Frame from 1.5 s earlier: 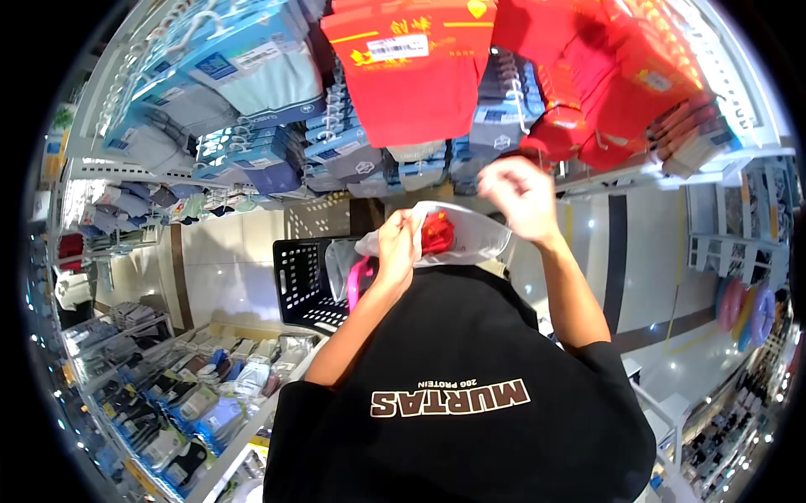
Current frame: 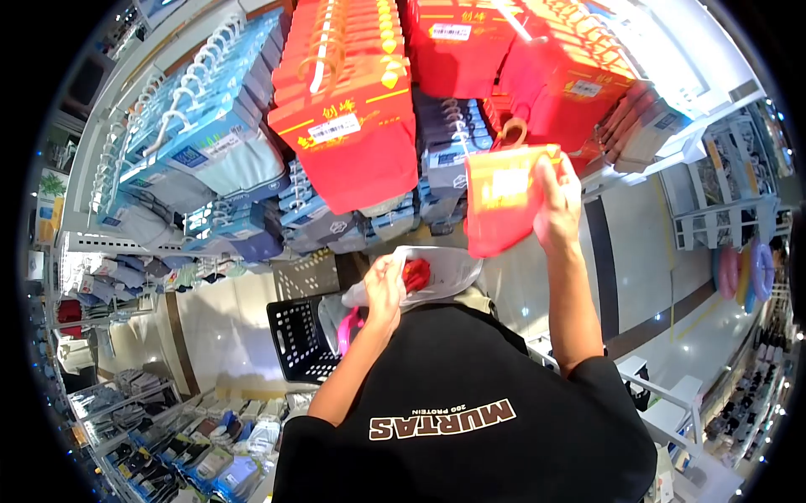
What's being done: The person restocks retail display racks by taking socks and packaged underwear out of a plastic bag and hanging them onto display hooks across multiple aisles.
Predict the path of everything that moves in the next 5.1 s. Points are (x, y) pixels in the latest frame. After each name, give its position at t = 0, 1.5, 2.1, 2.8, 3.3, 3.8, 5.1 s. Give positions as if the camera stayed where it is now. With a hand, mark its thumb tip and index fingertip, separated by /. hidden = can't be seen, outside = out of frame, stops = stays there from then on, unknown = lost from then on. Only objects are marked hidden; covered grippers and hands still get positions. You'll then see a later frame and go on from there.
translucent plastic bag: (435, 273) (437, 278) (418, 272) (438, 274) stops
red sock pack: (504, 199) (455, 83) (455, 83) hidden hidden hidden hidden
red sock pack: hidden (425, 281) (426, 261) (476, 85) (462, 75) stops
left hand: (397, 257)/(402, 258) (414, 261)/(420, 265) (388, 254)/(394, 258) (393, 262)/(396, 266) (400, 263)/(404, 266) (418, 255)/(426, 260) (397, 258)/(402, 263)
right hand: (541, 159)/(538, 149) (425, 257)/(423, 264) (451, 259)/(450, 248) (540, 44)/(524, 41) (488, 158)/(510, 126) (414, 282)/(410, 274) (570, 76)/(557, 57)

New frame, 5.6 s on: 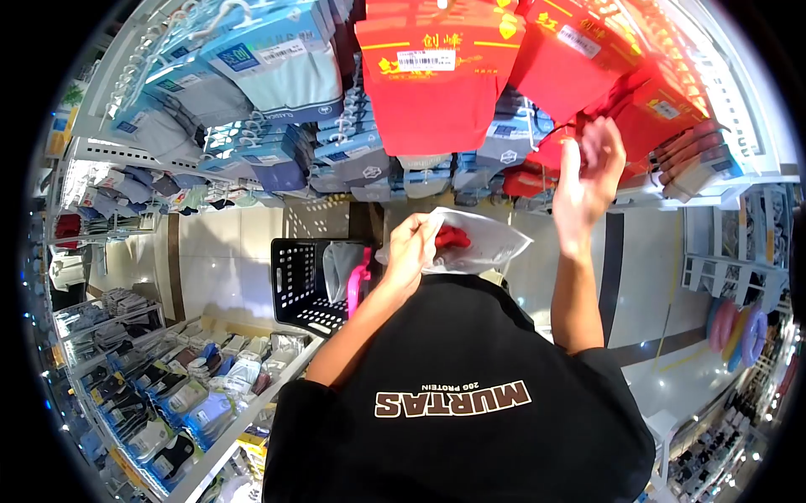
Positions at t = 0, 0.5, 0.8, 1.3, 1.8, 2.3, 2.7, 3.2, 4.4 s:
translucent plastic bag: (472, 243) (466, 242) (465, 246) (462, 239) (469, 239) (477, 247) (477, 245) (460, 253) (421, 242)
red sock pack: hidden hidden hidden (488, 225) (595, 121) (560, 72) (560, 72) (560, 72) hidden
red sock pack: hidden hidden hidden hidden (441, 231) (454, 242) hidden hidden (567, 87)
left hand: (434, 219)/(437, 224) (473, 230)/(477, 234) (468, 230)/(473, 235) (433, 206)/(438, 208) (424, 213)/(431, 216) (435, 224)/(439, 227) (464, 226)/(469, 228) (502, 252)/(507, 253) (381, 224)/(386, 224)
right hand: (570, 139)/(603, 123) (434, 254)/(431, 249) (439, 253)/(437, 246) (526, 222)/(518, 213) (675, 124)/(656, 94) (593, 107)/(614, 93) (461, 257)/(458, 242) (445, 255)/(443, 248) (617, 73)/(611, 63)

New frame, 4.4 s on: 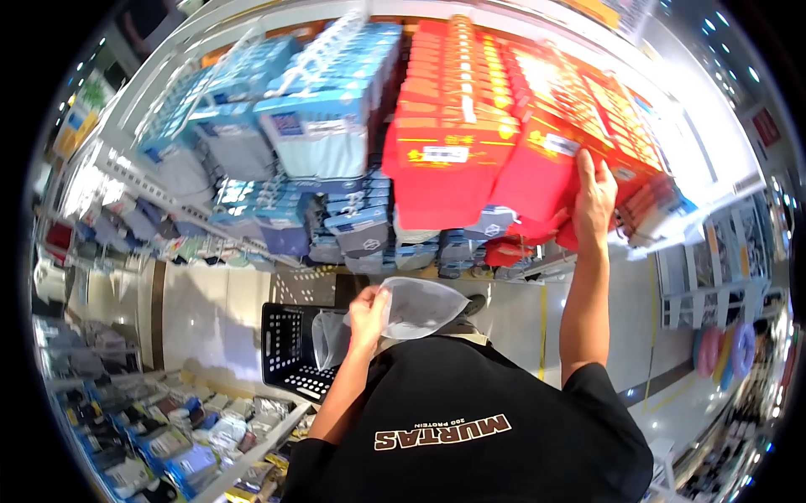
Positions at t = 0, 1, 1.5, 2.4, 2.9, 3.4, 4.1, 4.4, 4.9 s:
translucent plastic bag: (419, 307) (298, 373) (308, 372) (284, 383) (273, 389) (229, 393) (178, 358) (176, 342) (167, 328)
black shopping basket with pink handle: (309, 350) (309, 350) (297, 348) (269, 347) (257, 345) (241, 343) (213, 327) (208, 321) (199, 317)
left hand: (384, 291)/(388, 291) (313, 373)/(313, 372) (330, 380)/(334, 384) (296, 376)/(300, 382) (288, 368)/(293, 373) (240, 377)/(245, 383) (185, 351)/(190, 357) (179, 344)/(181, 347) (166, 336)/(172, 341)
right hand: (582, 153)/(578, 143) (329, 344)/(300, 321) (332, 367)/(333, 362) (298, 371)/(305, 364) (288, 363)/(294, 355) (241, 369)/(251, 362) (186, 346)/(196, 343) (177, 338)/(185, 335) (169, 331)/(172, 323)

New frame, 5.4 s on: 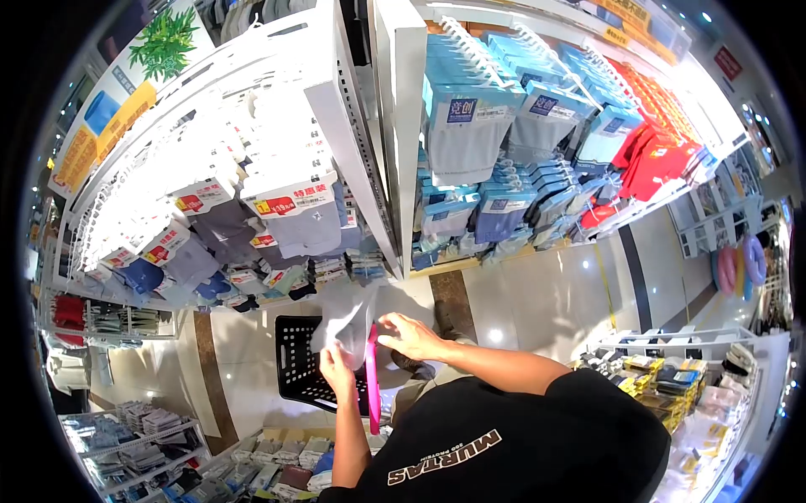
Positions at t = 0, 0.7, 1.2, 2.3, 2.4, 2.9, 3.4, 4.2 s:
translucent plastic bag: (346, 321) (396, 294) (443, 298) (465, 296) (466, 295) (477, 296) (473, 298) (445, 300)
bunch of light gray underwear packs with blue cards: (469, 136) (469, 136) (469, 136) (466, 137) (466, 136) (476, 133) (467, 136) (499, 243)
left hand: (333, 344)/(342, 350) (381, 295)/(392, 296) (407, 280)/(418, 285) (431, 294)/(441, 301) (434, 295)/(444, 302) (439, 292)/(449, 299) (437, 298)/(447, 305) (423, 290)/(430, 291)
right hand: (382, 339)/(385, 321) (432, 275)/(448, 239) (468, 272)/(467, 262) (482, 134)/(493, 111) (484, 133)/(487, 112) (486, 128)/(519, 98) (480, 128)/(496, 98) (516, 251)/(512, 204)

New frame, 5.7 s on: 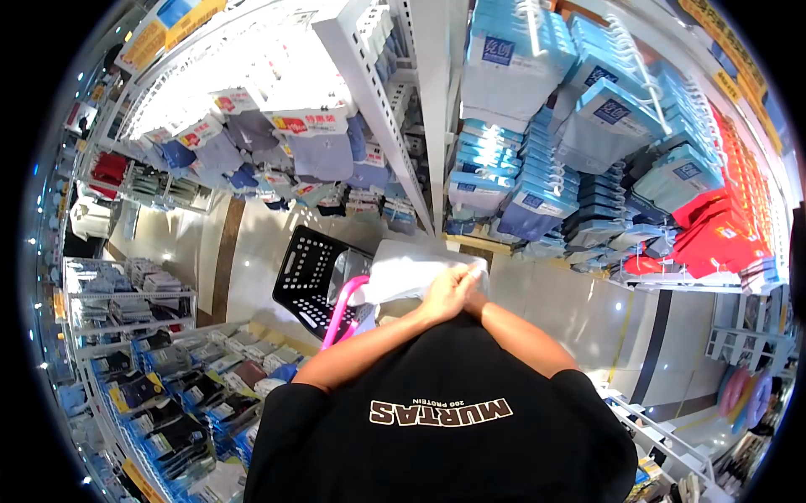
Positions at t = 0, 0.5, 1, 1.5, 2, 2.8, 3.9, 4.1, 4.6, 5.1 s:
translucent plastic bag: (413, 273) (459, 285) (457, 288) (454, 292) (458, 293) (457, 294) (443, 279) (449, 276) (444, 267) (473, 286)
bunch of light gray underwear packs with blue cards: (413, 273) (430, 279) (448, 286) (445, 289) (449, 290) (448, 293) hidden hidden hidden hidden
bunch of light gray underwear packs with blue cards: (508, 75) (508, 75) (508, 75) (514, 76) (510, 75) (512, 113) (480, 250) (473, 246) (454, 264) hidden
left hand: (478, 273)/(482, 272) (465, 271)/(474, 279) (434, 268)/(442, 276) (425, 274)/(432, 280) (431, 275)/(438, 280) (430, 277)/(438, 283) (431, 245)/(443, 244) (430, 241)/(442, 238) (421, 238)/(432, 243) (460, 266)/(468, 268)
right hand: (439, 283)/(438, 276) (437, 294)/(438, 291) (520, 137)/(555, 105) (509, 71)/(559, 62) (511, 76)/(533, 62) (515, 121)/(523, 86) (491, 254)/(491, 232) (485, 262)/(494, 232) (462, 278)/(464, 252) (430, 297)/(430, 281)

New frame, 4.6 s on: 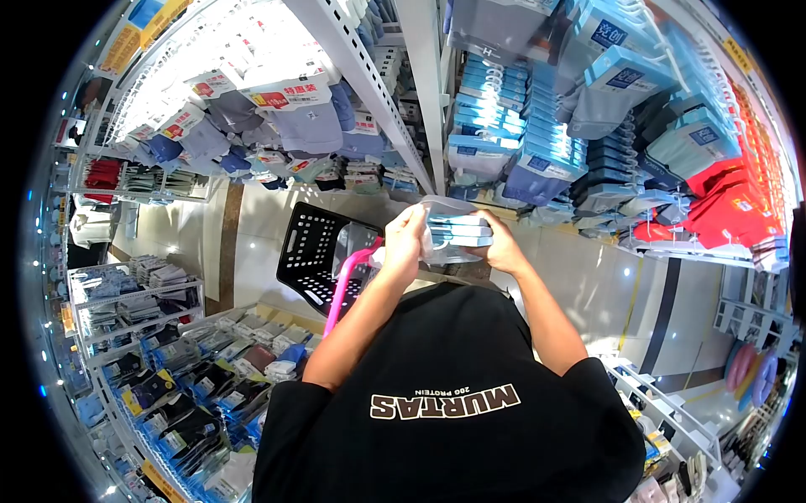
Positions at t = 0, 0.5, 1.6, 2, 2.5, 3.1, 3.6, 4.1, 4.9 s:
translucent plastic bag: (447, 236) (479, 255) (464, 264) (464, 266) (463, 261) (443, 262) (449, 249) (417, 249) (448, 227)
bunch of light gray underwear packs with blue cards: (457, 233) hidden (455, 269) (455, 272) (453, 269) hidden hidden hidden hidden
bunch of purple-gray underwear packs with blue cards: (499, 23) (499, 23) (496, 6) (492, 3) (521, 92) (473, 227) (460, 233) (474, 239) (445, 225)
left hand: (421, 207)/(432, 212) (463, 234)/(472, 236) (431, 245)/(441, 247) (433, 245)/(444, 247) (431, 239)/(442, 243) (426, 212)/(442, 211) (444, 211)/(453, 211) (460, 224)/(467, 222) (434, 198)/(443, 196)
right hand: (466, 247)/(468, 219) (434, 268)/(434, 252) outside (498, 1)/outside (557, 98)/(567, 57) (487, 240)/(486, 197) (471, 251)/(471, 222) (430, 250)/(431, 242) (468, 190)/(480, 180)

